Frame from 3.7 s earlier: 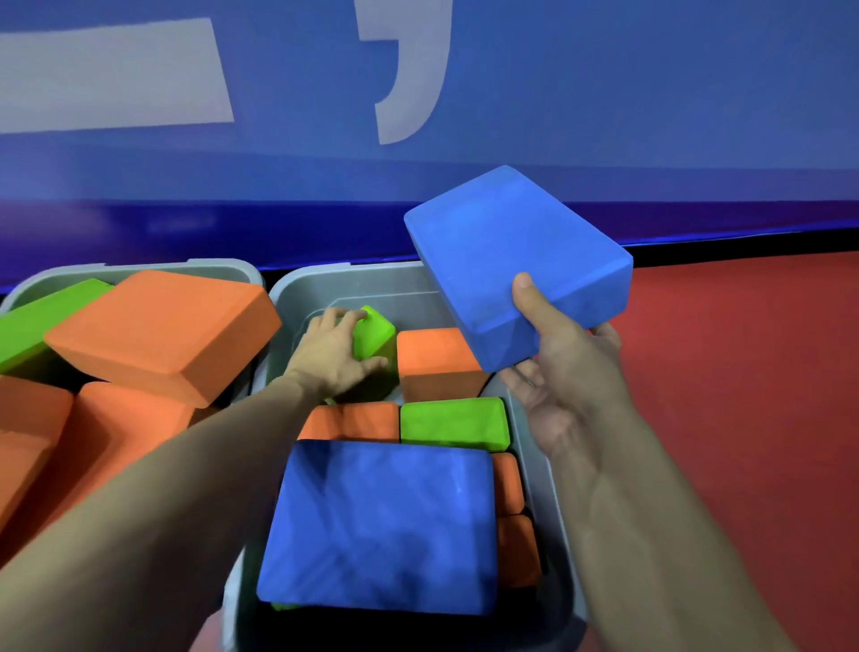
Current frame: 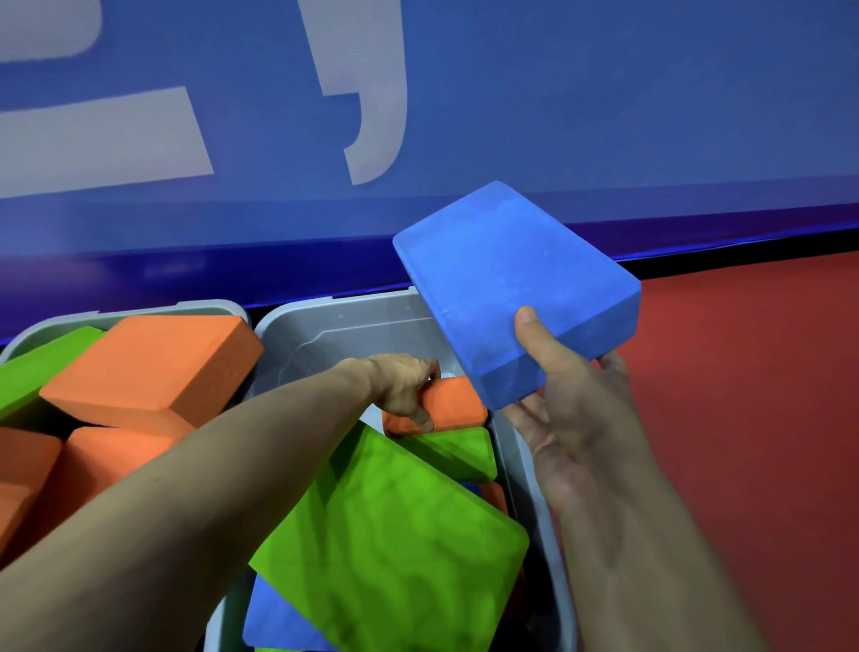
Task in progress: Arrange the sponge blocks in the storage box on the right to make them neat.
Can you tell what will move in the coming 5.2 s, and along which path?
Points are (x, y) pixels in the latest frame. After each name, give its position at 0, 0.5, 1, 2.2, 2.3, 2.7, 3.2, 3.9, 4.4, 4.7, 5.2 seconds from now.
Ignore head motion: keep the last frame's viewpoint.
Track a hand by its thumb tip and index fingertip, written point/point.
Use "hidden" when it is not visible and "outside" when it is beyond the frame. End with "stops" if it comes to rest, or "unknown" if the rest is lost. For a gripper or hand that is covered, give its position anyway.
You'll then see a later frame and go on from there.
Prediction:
blue sponge block: (517, 289) (505, 286) (448, 261) (281, 354) (288, 353) (297, 376) (323, 396) (341, 417) (326, 413) stops
green sponge block: (396, 544) (396, 544) (396, 544) (396, 544) (386, 539) (387, 540) (512, 331) (468, 339) (391, 334) (347, 303) (328, 317)
orange sponge block: (440, 405) (431, 406) (404, 413) stops
left hand: (428, 428)/(427, 388) (440, 403)/(433, 356) (410, 307)/(437, 324) (301, 358)/(288, 271) (305, 358)/(292, 274) (311, 380)/(314, 303) (335, 414)/(339, 345) (365, 381)/(355, 357) (337, 296)/(360, 241) (315, 291)/(328, 218) (332, 317)/(318, 252)
right hand: (515, 314)/(554, 300) (505, 315)/(549, 300) (446, 307)/(459, 306) (340, 466)/(399, 402) (349, 497)/(407, 416) (350, 550)/(413, 472) (478, 321)/(588, 317) (443, 332)/(526, 309) (401, 387)/(434, 297) (408, 362)/(469, 280) (442, 342)/(467, 304)

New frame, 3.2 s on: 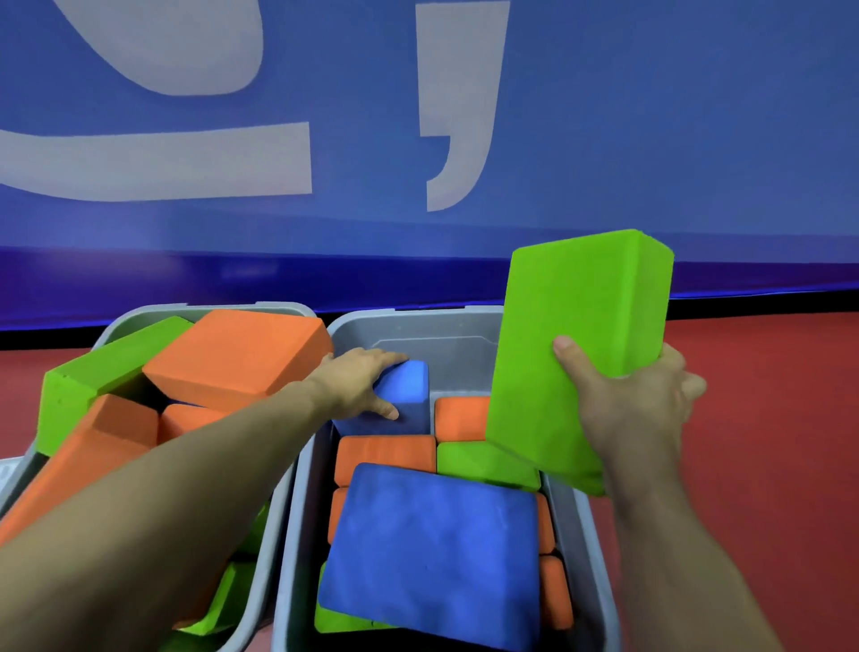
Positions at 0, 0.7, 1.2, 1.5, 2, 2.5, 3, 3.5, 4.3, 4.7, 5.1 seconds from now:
blue sponge block: (392, 397) (405, 418) (392, 413) stops
green sponge block: (577, 352) (538, 356) (479, 344) (446, 314) (407, 326) (412, 366) (402, 372) (391, 369) stops
blue sponge block: (434, 554) (434, 554) (434, 554) (434, 554) (434, 554) (434, 554) (434, 554) (434, 554) (460, 498) (445, 420) (506, 327)
left hand: (400, 415)/(403, 353) (427, 388)/(415, 366) (454, 306)/(464, 263) (434, 301)/(438, 241) (417, 326)/(405, 269) (413, 382)/(401, 341) (412, 379)/(394, 346) (396, 446)/(368, 448) (445, 499)/(411, 404) (438, 472)/(436, 367) (379, 467)/(360, 370)
right hand: (557, 340)/(651, 345) (526, 346)/(594, 333) (488, 390)/(522, 316) (495, 369)/(548, 304) (522, 355)/(540, 325) (479, 365)/(502, 336) (464, 378)/(500, 332) (447, 393)/(480, 344) (412, 461)/(430, 353) (429, 467)/(435, 359) (503, 351)/(533, 289)

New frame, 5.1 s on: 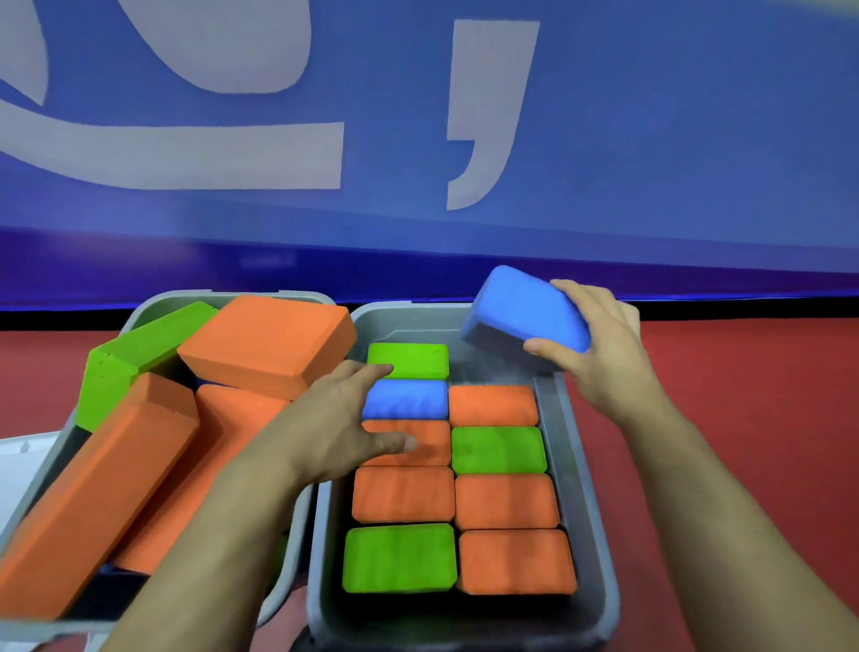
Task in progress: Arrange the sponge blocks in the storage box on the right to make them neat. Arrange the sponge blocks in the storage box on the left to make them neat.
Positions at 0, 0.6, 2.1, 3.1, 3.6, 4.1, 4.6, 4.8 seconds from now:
blue sponge block: (526, 320) (495, 313) (463, 358) (476, 358) (458, 394) stops
gray storage box: (181, 457) (181, 457) (181, 457) (181, 457) (181, 457) (181, 457) (203, 460) (209, 461)
left hand: (416, 440)/(394, 355) (392, 371)/(364, 326) (400, 363)/(369, 332) (381, 369)/(354, 339) (360, 372)/(339, 346) (235, 505)/(248, 522) outside outside/(25, 581)
right hand: (526, 341)/(553, 286) (501, 317)/(505, 265) (446, 353)/(454, 323) (433, 366)/(439, 339) (417, 382)/(431, 354) (305, 487)/(339, 467) (267, 541)/(314, 474) (291, 530)/(312, 470)

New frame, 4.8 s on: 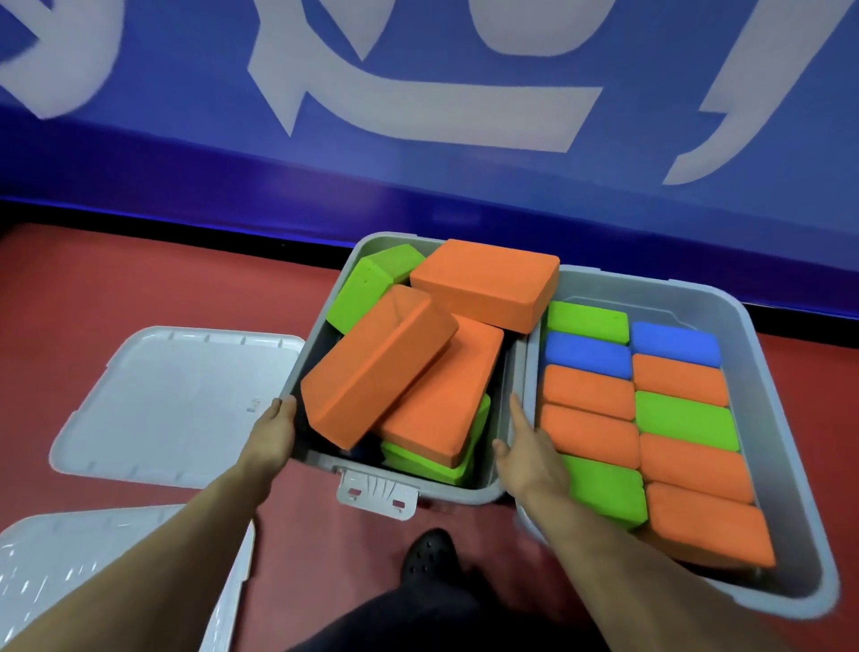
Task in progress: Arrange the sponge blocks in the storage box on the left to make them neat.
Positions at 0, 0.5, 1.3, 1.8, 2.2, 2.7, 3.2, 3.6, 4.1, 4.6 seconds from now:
gray storage box: (416, 370) (468, 376) (461, 377) stops
orange sponge block with a crease: (378, 366) (378, 366) (392, 301) (483, 289) (536, 279) (528, 270) (522, 333) stops
orange sponge block: (447, 390) (447, 390) (447, 390) (447, 390) (447, 390) (491, 403) (498, 393) (431, 378) (372, 290) (535, 243)
left hand: (291, 398)/(308, 416) (387, 391)/(379, 423) (391, 341)/(338, 316) (372, 281)/(346, 284) (402, 320)/(381, 327) (459, 401)/(440, 431) (471, 355)/(450, 382) (421, 304)/(367, 345) (324, 254)/(318, 296) (451, 278)/(423, 300)
right hand: (499, 435)/(519, 390) (562, 447)/(574, 411) (498, 300)/(530, 318) (563, 292)/(548, 314) (554, 305)/(539, 345) (538, 316)/(549, 327) (512, 363)/(535, 386) (511, 333)/(535, 359) (491, 301)/(493, 321) (561, 271)/(583, 269)

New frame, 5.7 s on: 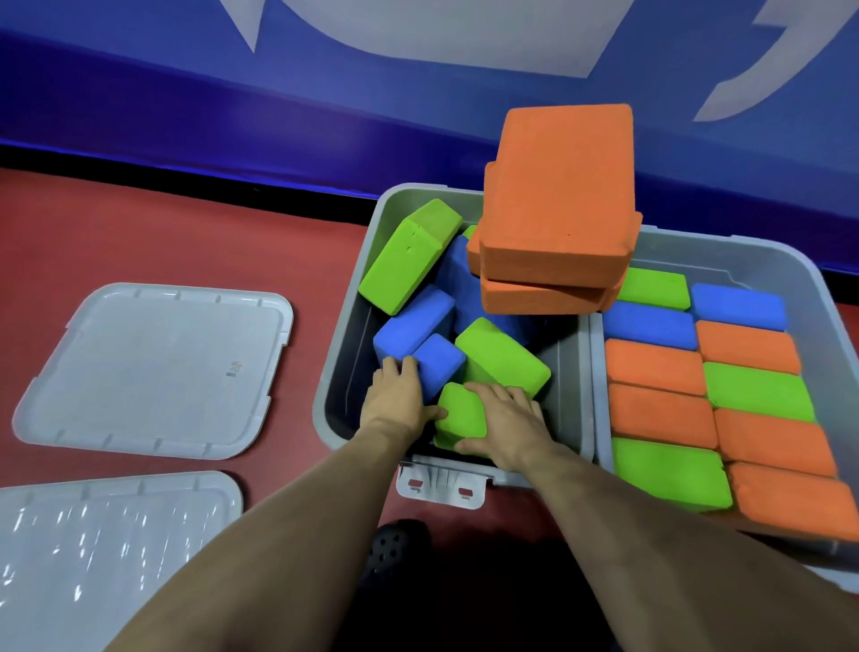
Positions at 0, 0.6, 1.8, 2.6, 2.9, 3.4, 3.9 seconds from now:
green sponge block: (470, 417) (487, 422) (498, 418) (491, 417) stops
blue sponge block: (434, 366) (428, 378) (416, 391) (414, 404) (415, 399) (417, 411) (418, 407)
left hand: (445, 413)/(413, 368) (418, 414)/(402, 358) (373, 401)/(395, 350) (367, 405)/(399, 361) (368, 397)/(400, 351) (370, 404)/(406, 359) (391, 421)/(403, 362)
right hand: (453, 444)/(465, 379) (491, 446)/(487, 386) (495, 428)/(485, 365) (488, 429)/(481, 366) (483, 433)/(475, 368) stops

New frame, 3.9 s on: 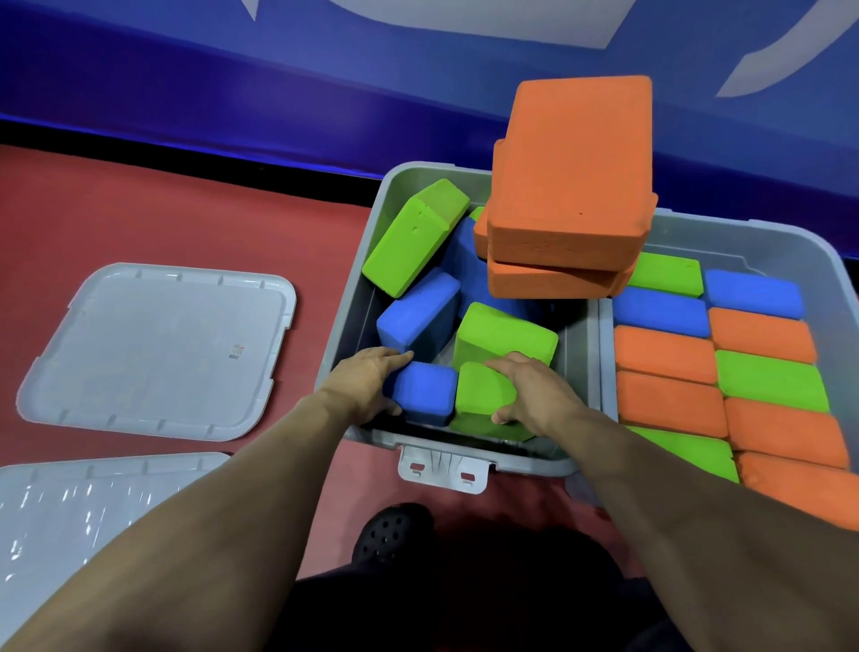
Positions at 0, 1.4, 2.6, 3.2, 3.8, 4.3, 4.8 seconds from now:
orange sponge block: (573, 172) (573, 172) (573, 172) (573, 172) (573, 172) (489, 248) (519, 179)
green sponge block: (493, 399) (500, 398) (511, 398) stops
left hand: (395, 405)/(408, 346) (398, 391)/(416, 346) (419, 340)/(399, 313) (417, 346)/(414, 309) (405, 349)/(424, 295) (415, 355)/(414, 297) (398, 230)/(404, 238)
right hand: (491, 422)/(485, 358) (486, 384)/(484, 354) (495, 361)/(483, 303) (478, 397)/(492, 320) (474, 380)/(490, 340) (485, 336)/(495, 333) (527, 194)/(527, 231)

